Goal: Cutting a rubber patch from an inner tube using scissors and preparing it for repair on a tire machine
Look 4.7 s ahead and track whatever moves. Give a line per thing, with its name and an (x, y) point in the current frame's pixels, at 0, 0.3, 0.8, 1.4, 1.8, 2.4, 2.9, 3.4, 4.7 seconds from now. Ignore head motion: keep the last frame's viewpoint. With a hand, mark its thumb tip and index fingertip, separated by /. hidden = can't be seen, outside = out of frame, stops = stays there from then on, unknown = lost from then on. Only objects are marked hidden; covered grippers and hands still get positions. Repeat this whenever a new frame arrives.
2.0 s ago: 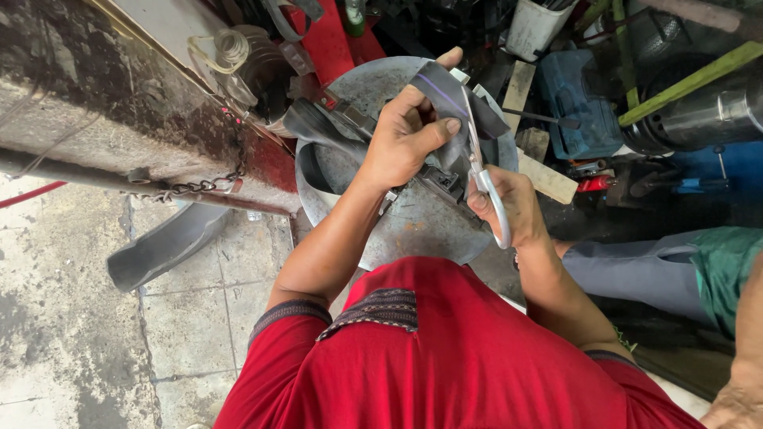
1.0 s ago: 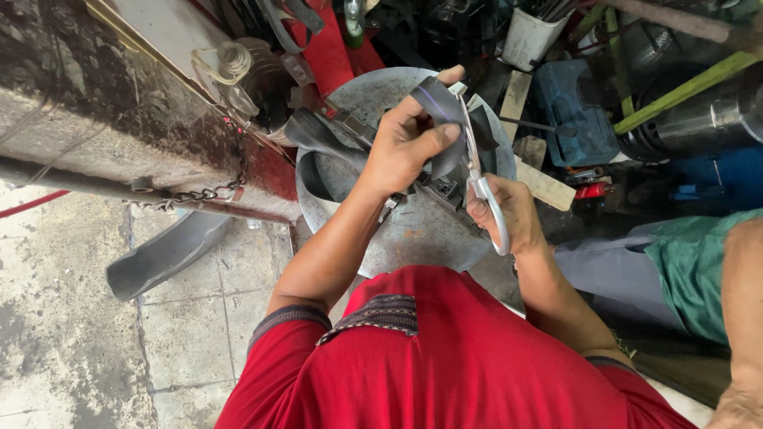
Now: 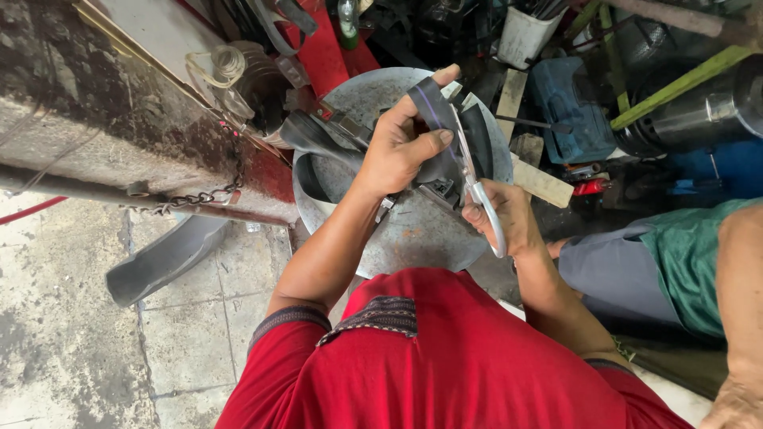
white-handled scissors: (471, 178) (468, 179) (466, 185) (469, 180) (522, 139) (475, 231) (527, 94) (519, 70) (473, 154)
flat rubber strip with a purple line: (436, 112) (432, 114) (425, 115) (433, 118) (456, 124) (409, 136) (457, 116) (439, 86) (439, 80)
left hand: (450, 134)/(452, 71) (449, 134)/(448, 75) (440, 131)/(438, 69) (451, 142)/(448, 77) (471, 148)/(472, 100) (383, 53)/(405, 44) (467, 148)/(465, 137) (450, 120)/(436, 106) (454, 98)/(437, 97)
right hand: (464, 208)/(473, 215) (461, 210)/(474, 218) (459, 216)/(472, 222) (460, 209)/(473, 220) (471, 171)/(482, 165) (471, 259)/(472, 244) (476, 121)/(485, 117) (469, 111)/(480, 104) (465, 181)/(453, 182)

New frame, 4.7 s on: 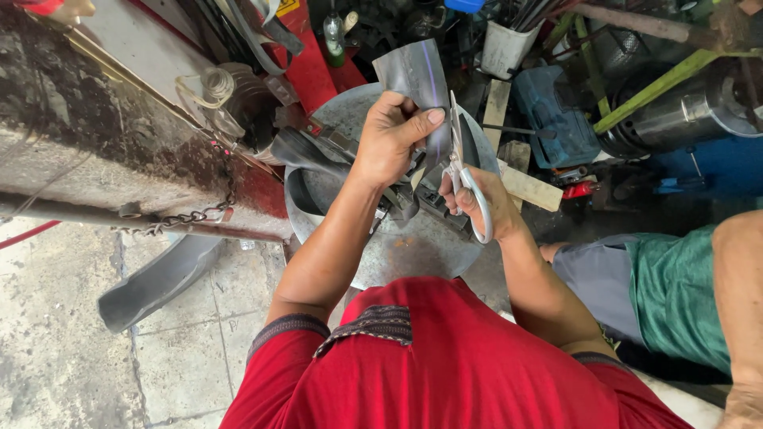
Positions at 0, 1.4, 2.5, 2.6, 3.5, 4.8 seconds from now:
flat rubber strip with a purple line: (422, 95) (429, 99) (438, 108) (438, 109) (428, 106) (423, 100)
left hand: (438, 112)/(422, 112) (443, 124)/(423, 121) (448, 125)/(432, 124) (449, 126)/(434, 123) (443, 122)/(434, 67) (437, 100)/(421, 110)
right hand: (453, 191)/(442, 192) (451, 187)/(452, 200) (456, 182)/(456, 197) (457, 183)/(457, 200) (451, 190)/(450, 193) (453, 187)/(447, 194)

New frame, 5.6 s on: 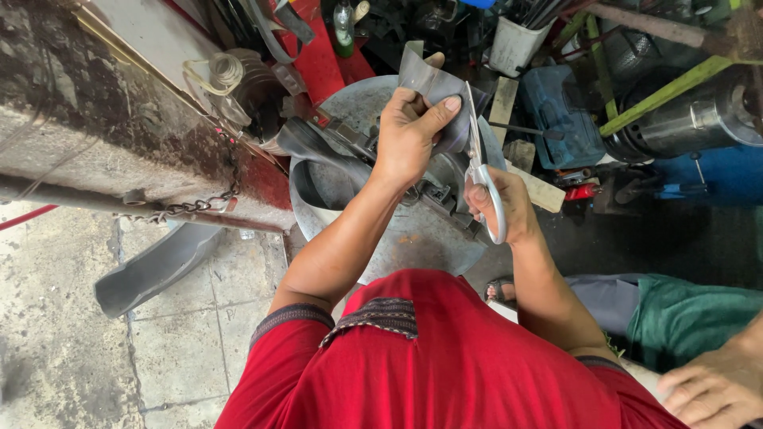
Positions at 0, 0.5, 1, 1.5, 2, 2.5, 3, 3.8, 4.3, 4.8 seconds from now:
left hand: (457, 97)/(436, 104) (455, 105)/(442, 60) (457, 110)/(454, 68) (460, 111)/(454, 69) (463, 111)/(449, 105) (449, 103)/(433, 112) (451, 104)/(433, 109) (458, 119)/(431, 114) (463, 131)/(437, 121) (463, 130)/(439, 120)
right hand: (467, 183)/(466, 200) (479, 196)/(481, 208) (478, 196)/(480, 204) (477, 196)/(478, 206) (466, 192)/(481, 205) (461, 194)/(470, 207) (466, 194)/(473, 208) (469, 198)/(469, 212) stops

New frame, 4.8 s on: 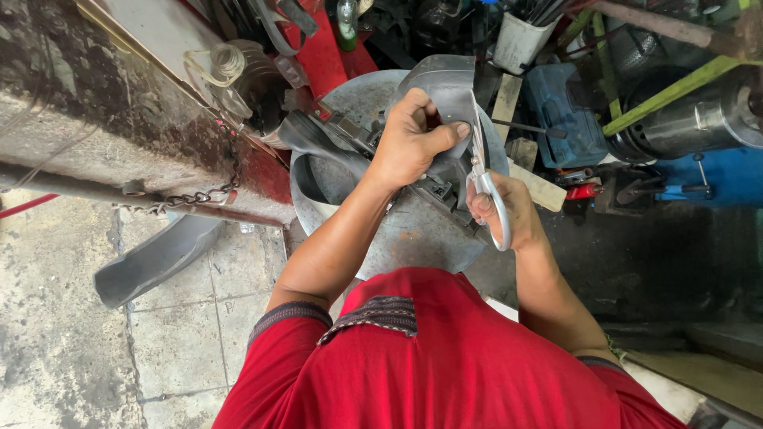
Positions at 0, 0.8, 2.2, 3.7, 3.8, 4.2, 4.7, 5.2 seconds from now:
white-handled scissors: (479, 169) (479, 169) (481, 170) (475, 168) (474, 168) (472, 169) (471, 174) (468, 192)
flat rubber strip with a purple line: (448, 98) (442, 95) (453, 93) (452, 104) (447, 102) (446, 103) (440, 111) (434, 128)
left hand: (465, 126)/(442, 116) (458, 117)/(433, 113) (455, 104)/(436, 107) (464, 128)/(469, 66) (460, 122)/(467, 71) (461, 124)/(465, 66) (456, 136)/(466, 74) (447, 152)/(456, 96)
right hand: (468, 194)/(468, 205) (465, 194)/(475, 208) (472, 201)/(478, 208) (469, 202)/(469, 205) (467, 202)/(470, 207) (467, 204)/(468, 208) (468, 206)/(470, 215) (465, 225)/(469, 231)

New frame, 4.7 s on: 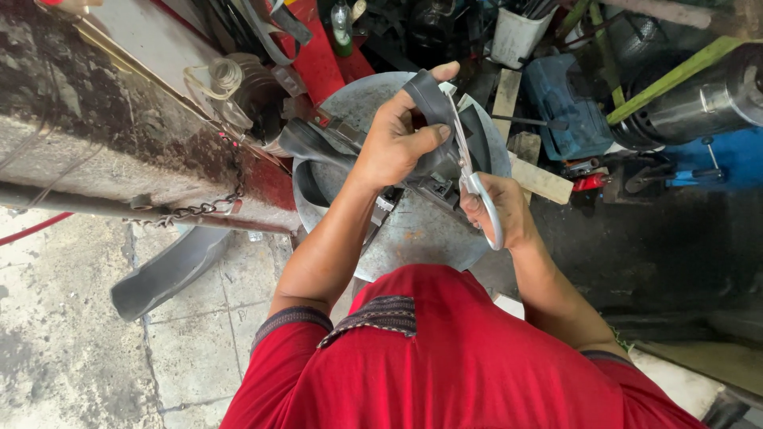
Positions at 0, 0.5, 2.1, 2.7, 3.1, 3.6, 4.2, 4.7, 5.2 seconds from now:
white-handled scissors: (467, 168) (465, 186) (629, 100) (493, 228) (555, 196) (496, 150) (485, 24) (506, 8) outside
flat rubber strip with a purple line: (434, 107) (429, 124) (503, 163) (346, 170) (343, 147) hidden hidden hidden hidden
curved black inner tube section: (456, 163) (456, 163) (456, 163) (456, 163) (456, 163) (498, 101) (520, 161) (566, 206) (628, 140)
left hand: (449, 130)/(454, 68) (441, 147)/(446, 91) unknown
right hand: (465, 199)/(469, 209) (463, 218)/(470, 225) (547, 131)/(567, 105) (483, 247)/(490, 240) (535, 205)/(542, 210) (487, 158)/(496, 161) (456, 75)/(470, 57) (466, 45)/(453, 40) (495, 22)/(476, 2)

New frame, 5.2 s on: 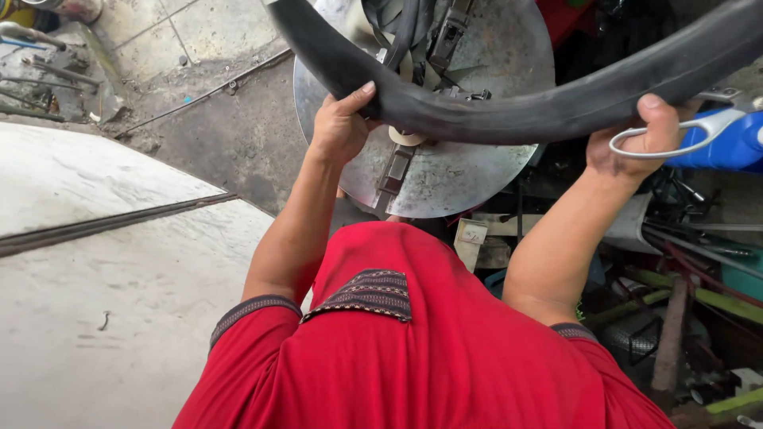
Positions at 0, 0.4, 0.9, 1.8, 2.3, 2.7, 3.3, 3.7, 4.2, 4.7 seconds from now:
white-handled scissors: (715, 119) (737, 104) (717, 83) (718, 79) (679, 77) (650, 83) (621, 91) (602, 88) (616, 72) (731, 62)
curved black inner tube section: (513, 120) (541, 102) (576, 51) (591, 38) (593, 34) (573, 52) (569, 56) (578, 61) (629, 52) (619, 51)
left hand: (373, 88)/(369, 76) (368, 97)/(367, 77) (375, 107)/(388, 85) (403, 127)/(416, 106) (440, 99)/(443, 79) (434, 113)/(433, 97) (428, 106)/(429, 85) (488, 79)/(479, 47) (545, 38)/(513, 34) (516, 35)/(510, 29)
right hand: (646, 105)/(670, 71) (649, 98)/(674, 78) (670, 50)/(712, 21) outside (727, 29)/outside (687, 30)/outside (655, 43)/(599, 33) (639, 42)/(579, 22) (613, 45)/(590, 41) (698, 26)/(701, 25)

